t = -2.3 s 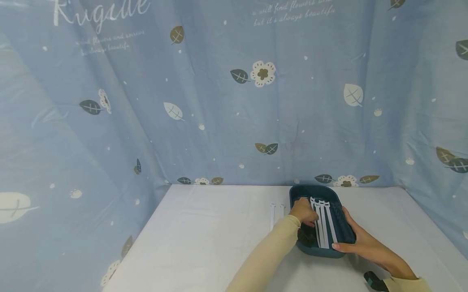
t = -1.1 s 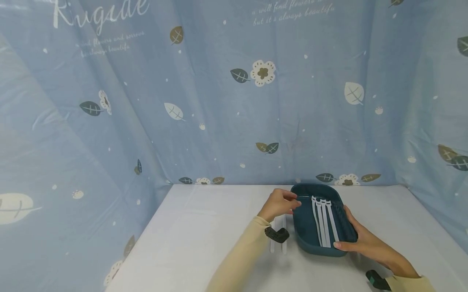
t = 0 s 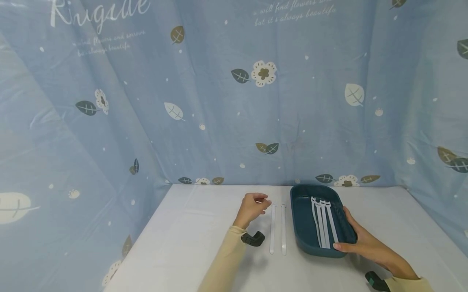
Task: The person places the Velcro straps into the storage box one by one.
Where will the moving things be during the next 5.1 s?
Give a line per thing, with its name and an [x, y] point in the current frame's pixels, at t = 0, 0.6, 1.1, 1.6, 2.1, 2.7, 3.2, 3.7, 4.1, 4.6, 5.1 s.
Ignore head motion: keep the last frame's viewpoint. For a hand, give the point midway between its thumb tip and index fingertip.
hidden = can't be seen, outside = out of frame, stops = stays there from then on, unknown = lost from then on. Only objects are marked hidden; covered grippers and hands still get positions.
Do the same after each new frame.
white Velcro strap: [273, 228] [273, 228] [273, 228] [273, 228] [274, 216] [273, 215] [271, 212] [271, 207] [270, 210] [273, 207] [274, 200]
left hand: [269, 201] [266, 207] [266, 212] [268, 216] [270, 218] [272, 222] [269, 221] [267, 225] [267, 220] [268, 217] [269, 212]

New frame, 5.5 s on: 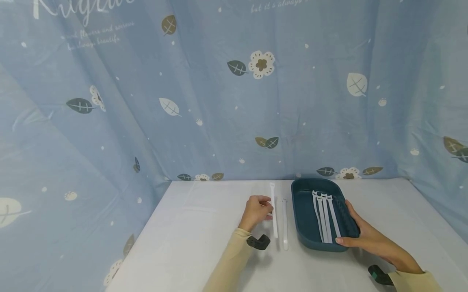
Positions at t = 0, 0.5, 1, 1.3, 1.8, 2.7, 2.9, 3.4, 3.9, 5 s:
white Velcro strap: [274, 210] [278, 206] [284, 203] [288, 201] [294, 199] [303, 199] [304, 200] [306, 201] [310, 204] [313, 211]
left hand: [271, 206] [275, 202] [282, 198] [286, 196] [292, 194] [302, 196] [303, 196] [304, 197] [307, 198] [311, 208]

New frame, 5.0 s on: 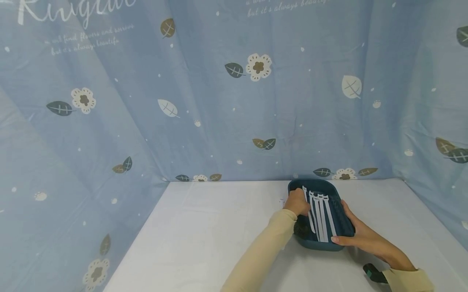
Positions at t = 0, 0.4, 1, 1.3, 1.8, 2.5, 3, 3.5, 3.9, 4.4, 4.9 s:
left hand: [307, 208] [309, 210] [311, 213] [311, 214] [311, 214] [311, 212] [309, 203] [296, 197] [285, 197] [279, 200] [277, 205]

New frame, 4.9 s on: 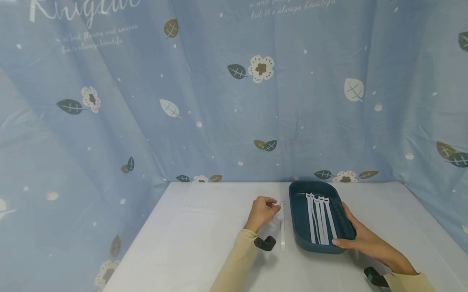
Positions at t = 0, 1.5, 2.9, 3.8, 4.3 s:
white Velcro strap: [283, 226] [281, 222] [275, 219] stops
left hand: [277, 206] [281, 217] [280, 224] [275, 216] [276, 214]

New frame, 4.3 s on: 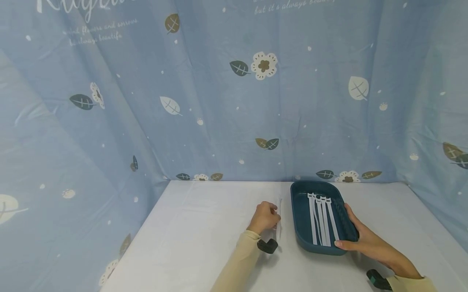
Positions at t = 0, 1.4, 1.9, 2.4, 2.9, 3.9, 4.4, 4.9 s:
white Velcro strap: [279, 222] [281, 212] [282, 207] [290, 203] [297, 201] [306, 203] [308, 205] [309, 206]
left hand: [277, 215] [278, 207] [281, 202] [289, 199] [296, 197] [305, 199] [306, 208] [306, 209]

